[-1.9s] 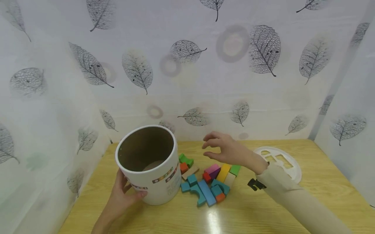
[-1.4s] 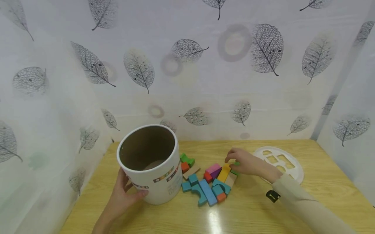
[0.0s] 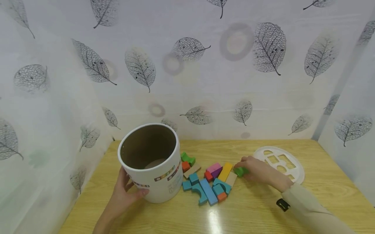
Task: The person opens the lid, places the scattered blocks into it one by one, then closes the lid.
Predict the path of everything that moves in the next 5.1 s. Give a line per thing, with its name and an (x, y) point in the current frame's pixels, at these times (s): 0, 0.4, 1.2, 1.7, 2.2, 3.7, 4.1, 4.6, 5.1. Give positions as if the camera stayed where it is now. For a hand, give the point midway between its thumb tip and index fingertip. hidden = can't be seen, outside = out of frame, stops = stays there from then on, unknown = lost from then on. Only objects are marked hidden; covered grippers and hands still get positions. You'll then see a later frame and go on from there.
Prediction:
green wooden block: (240, 172) (242, 171) (237, 158) (215, 139) (186, 128) (146, 136) (148, 134) hidden hidden
right hand: (239, 173) (241, 174) (235, 161) (212, 143) (183, 132) (143, 138) (144, 136) (159, 130) (207, 145)

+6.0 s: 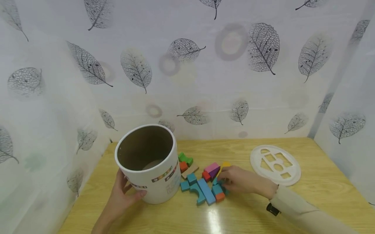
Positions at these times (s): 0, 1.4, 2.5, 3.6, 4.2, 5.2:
teal arch block: (219, 182) (219, 172) (200, 136) (161, 126) (141, 132) (149, 166)
right hand: (220, 185) (219, 172) (200, 136) (159, 124) (139, 130) (146, 129)

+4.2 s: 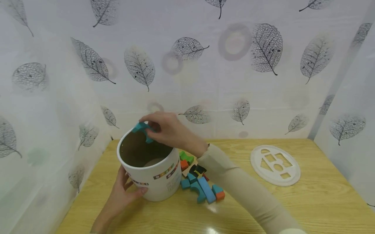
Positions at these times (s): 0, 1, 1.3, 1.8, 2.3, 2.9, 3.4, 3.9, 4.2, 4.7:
teal arch block: (144, 129) (151, 164) stops
small teal block: (217, 189) (217, 189) (217, 189) (217, 189) (217, 189) (226, 189) (228, 189) (225, 180) (220, 165) (214, 148)
right hand: (143, 127) (149, 127) (165, 125) (200, 154) (216, 193) (225, 195) (226, 195) (223, 184) (221, 171) (215, 154)

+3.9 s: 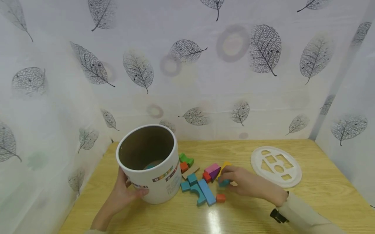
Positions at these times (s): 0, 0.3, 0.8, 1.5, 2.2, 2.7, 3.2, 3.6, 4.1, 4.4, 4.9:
small teal block: (224, 183) (220, 167) (213, 150) (190, 131) (158, 130) (149, 134) (148, 134) (158, 160) stops
right hand: (223, 186) (220, 173) (214, 156) (190, 137) (158, 134) (148, 137) (147, 139) (147, 138) (162, 133) (186, 139) (216, 165)

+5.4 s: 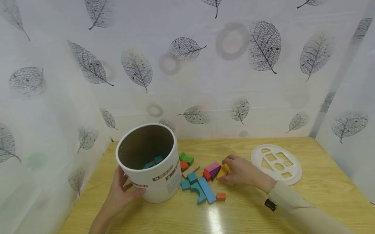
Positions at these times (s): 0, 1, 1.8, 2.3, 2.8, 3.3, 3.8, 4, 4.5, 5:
long yellow block: (224, 170) (230, 165) (230, 159) (224, 141) (208, 128) (179, 127) (152, 130) (148, 133) (144, 135) (143, 137)
right hand: (221, 173) (234, 167) (233, 162) (225, 144) (210, 132) (183, 131) (158, 134) (153, 136) (150, 139) (148, 139)

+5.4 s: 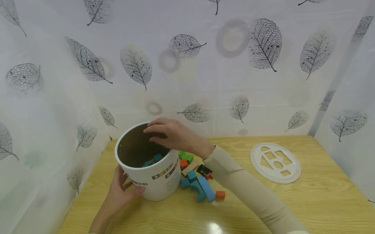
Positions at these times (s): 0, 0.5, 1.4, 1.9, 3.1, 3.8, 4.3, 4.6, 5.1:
small orange block: (220, 194) (220, 194) (220, 194) (221, 194) (225, 172) (216, 140) (194, 127) (175, 125) (154, 130)
right hand: (147, 138) (171, 140) (216, 194) (217, 201) (222, 177) (212, 145) (190, 133) (172, 131) (152, 135)

